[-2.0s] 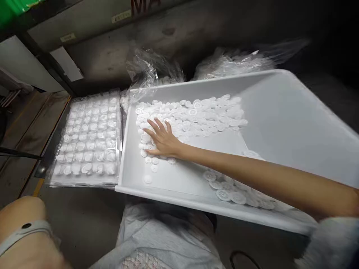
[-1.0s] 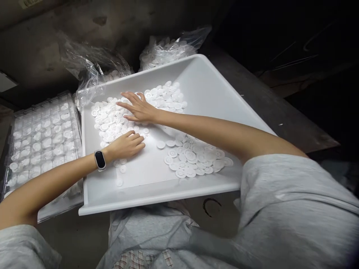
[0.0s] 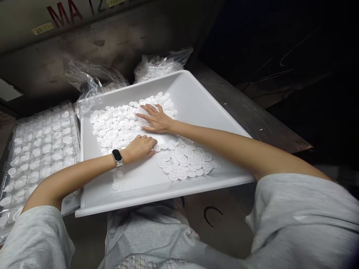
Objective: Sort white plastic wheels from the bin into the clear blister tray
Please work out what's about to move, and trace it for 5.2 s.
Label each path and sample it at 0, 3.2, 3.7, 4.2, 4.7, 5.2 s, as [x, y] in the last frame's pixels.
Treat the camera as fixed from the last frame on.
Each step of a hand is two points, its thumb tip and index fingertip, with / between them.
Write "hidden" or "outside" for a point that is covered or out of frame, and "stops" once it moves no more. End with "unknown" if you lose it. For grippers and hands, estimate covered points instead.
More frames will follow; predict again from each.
handful of white plastic wheels: hidden [104, 108] [106, 136] [112, 194] [127, 197] [124, 195]
right hand: [141, 126]/[137, 114] [92, 106]/[95, 99] [68, 237]/[88, 215] [102, 217]/[85, 185] [120, 182]/[113, 175] [133, 168]/[120, 177]

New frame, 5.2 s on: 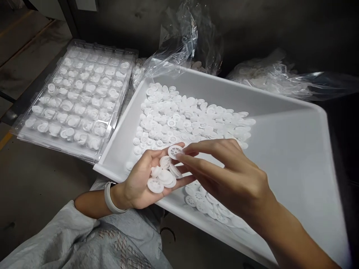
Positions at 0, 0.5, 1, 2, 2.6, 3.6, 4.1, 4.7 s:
handful of white plastic wheels: [164, 172] [162, 168] [165, 163] [163, 161] [160, 157] [162, 160] stops
white spoked plastic wheel: [165, 162] [161, 158] [160, 157] [155, 154] [153, 152] [154, 153] stops
white plastic wheel: hidden [150, 168] [150, 167] [146, 165] stops
left hand: [165, 149]/[185, 142] [159, 146]/[179, 137] [158, 145]/[179, 138] [153, 142]/[170, 131] [151, 141]/[166, 131] [150, 141]/[167, 132] [147, 140]/[168, 131] [149, 140]/[172, 130]
right hand: [189, 158]/[180, 158] [180, 174]/[177, 169] [209, 167]/[199, 168] [185, 174]/[178, 169] [191, 171]/[182, 168] [179, 177]/[164, 170] [178, 185]/[162, 170] [180, 186]/[165, 173]

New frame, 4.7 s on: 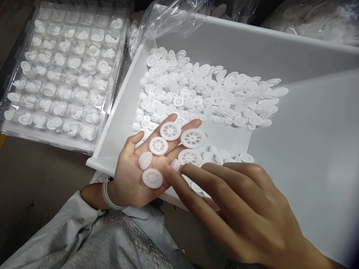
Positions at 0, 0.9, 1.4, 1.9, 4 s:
handful of white plastic wheels: [168, 152] [165, 149] [161, 157] [167, 152] [167, 152]
white spoked plastic wheel: [158, 146] [154, 143] [154, 144] [178, 166] hidden
left hand: [149, 127]/[180, 111] [146, 126]/[172, 110] [147, 129]/[175, 115] [148, 129]/[174, 112] [152, 137]/[174, 111]
right hand: [191, 186]/[171, 170] [187, 176]/[184, 171] [168, 145]/[154, 140] [178, 182]/[167, 171] unknown

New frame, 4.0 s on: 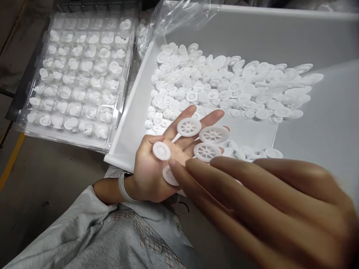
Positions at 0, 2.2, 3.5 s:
handful of white plastic wheels: [188, 146] [192, 145] [192, 132]
left hand: [172, 132]/[194, 105] [170, 124]/[189, 106] [169, 129]/[193, 106]

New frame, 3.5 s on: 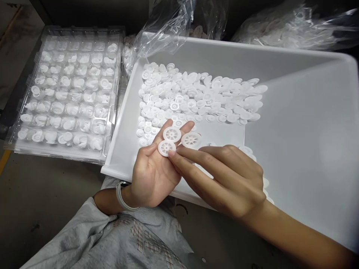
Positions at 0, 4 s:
left hand: [157, 139]/[175, 118] [149, 135]/[168, 118]
right hand: [184, 158]/[175, 157] outside/[279, 206]

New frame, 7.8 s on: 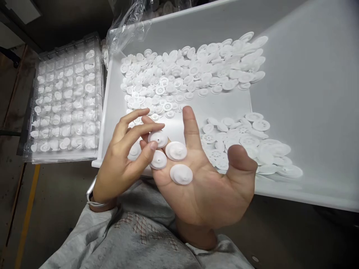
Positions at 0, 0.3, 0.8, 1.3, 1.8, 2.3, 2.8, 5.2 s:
handful of white plastic wheels: [169, 157] [167, 155] [163, 151] [170, 156] [171, 158] [176, 155] [177, 155] hidden
left hand: [156, 147]/[164, 127] [152, 143]/[160, 126] [146, 149]/[160, 129] [159, 167]/[167, 145] [160, 165]/[166, 146] [169, 173]/[174, 152] [169, 180]/[174, 154] unknown
right hand: [239, 140]/[183, 103] [221, 139]/[173, 109] [182, 133]/[162, 128] [163, 152]/[160, 157] [161, 155]/[161, 159] [201, 128]/[174, 123] [219, 132]/[175, 100] unknown

